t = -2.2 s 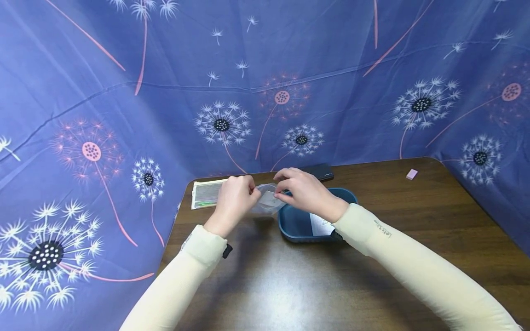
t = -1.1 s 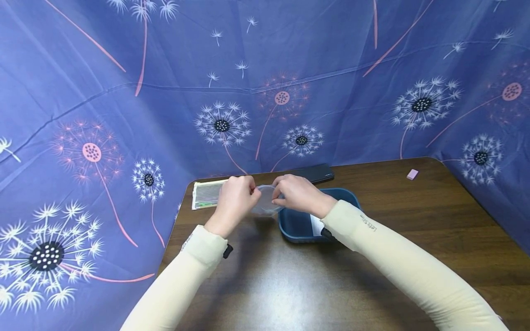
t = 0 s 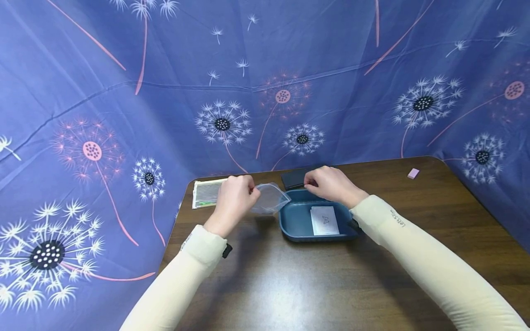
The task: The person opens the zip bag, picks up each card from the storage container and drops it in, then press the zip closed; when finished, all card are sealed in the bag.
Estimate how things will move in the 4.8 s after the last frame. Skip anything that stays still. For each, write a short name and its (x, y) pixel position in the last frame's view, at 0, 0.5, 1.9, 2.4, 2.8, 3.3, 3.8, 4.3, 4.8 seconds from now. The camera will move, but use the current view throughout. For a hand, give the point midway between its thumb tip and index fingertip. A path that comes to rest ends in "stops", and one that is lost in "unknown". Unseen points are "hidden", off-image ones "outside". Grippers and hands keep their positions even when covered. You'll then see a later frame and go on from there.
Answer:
white paper card: (323, 219) (323, 219) (325, 214) (316, 207) (304, 178) (282, 184) (276, 198) (269, 200) hidden
right hand: (312, 189) (326, 207) (331, 205) (326, 198) (318, 173) (298, 176) (287, 192) (279, 200) (277, 201)

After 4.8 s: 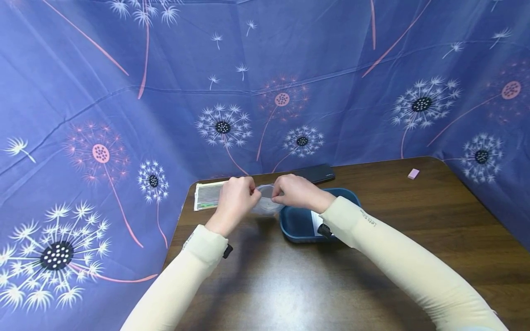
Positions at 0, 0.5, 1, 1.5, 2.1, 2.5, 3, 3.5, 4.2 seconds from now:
white paper card: (317, 222) (317, 222) (317, 222) (317, 222) (317, 222) (323, 218) (326, 216) (317, 213) (284, 176)
right hand: (277, 202) (281, 199) (294, 187) (316, 189) (328, 212) (329, 216) (333, 211) (326, 202) (305, 169)

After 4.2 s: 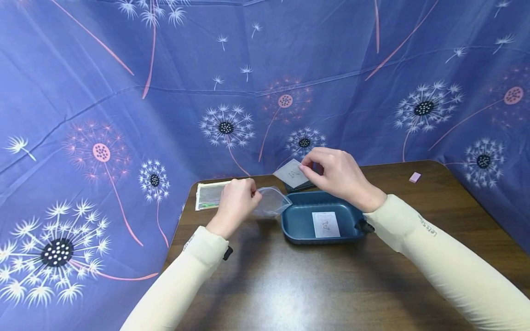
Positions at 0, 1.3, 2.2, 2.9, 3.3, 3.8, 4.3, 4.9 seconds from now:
white paper card: (291, 174) (272, 201) hidden hidden hidden hidden hidden hidden
right hand: (307, 170) (281, 202) (281, 210) (287, 192) (304, 188) (320, 200) (327, 217) (332, 219)

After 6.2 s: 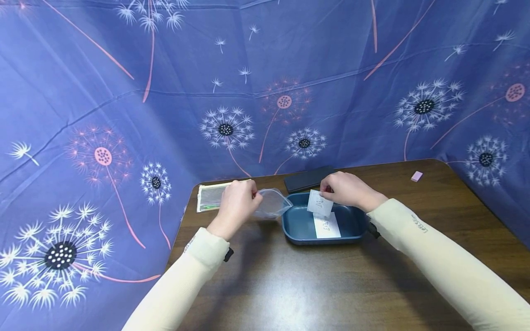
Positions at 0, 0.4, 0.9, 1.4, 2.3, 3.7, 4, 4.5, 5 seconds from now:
white paper card: (320, 203) (305, 182) (281, 185) (273, 195) (272, 205) hidden hidden hidden hidden
right hand: (328, 197) (318, 178) (298, 181) (290, 191) (284, 202) (286, 196) (301, 188) (318, 195) (327, 208)

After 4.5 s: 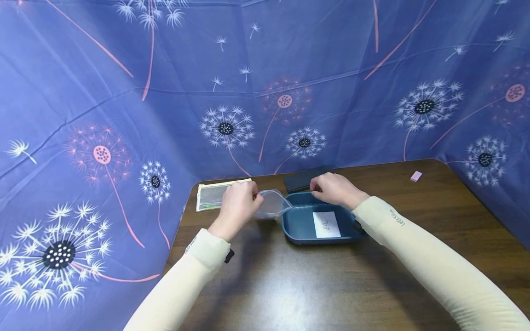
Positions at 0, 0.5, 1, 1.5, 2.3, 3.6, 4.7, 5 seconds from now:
white paper card: (326, 224) (326, 224) (326, 224) (326, 223) (328, 220) (303, 184) (274, 202) (271, 204)
right hand: (318, 194) (327, 207) (330, 221) (331, 220) (337, 212) (319, 180) (290, 200) (286, 204)

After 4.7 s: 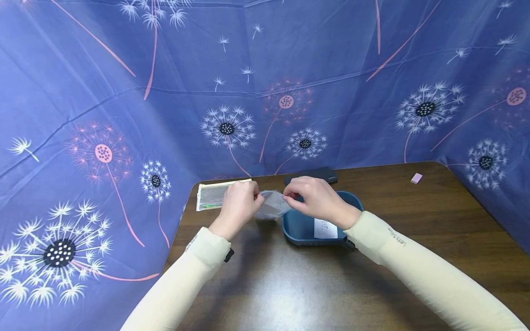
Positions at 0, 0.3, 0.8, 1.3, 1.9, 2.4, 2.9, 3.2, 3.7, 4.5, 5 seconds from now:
right hand: (291, 201) (287, 204) (282, 209) (282, 214) (288, 212) (296, 200) (315, 196) (323, 203) (329, 217) (332, 221) (334, 210)

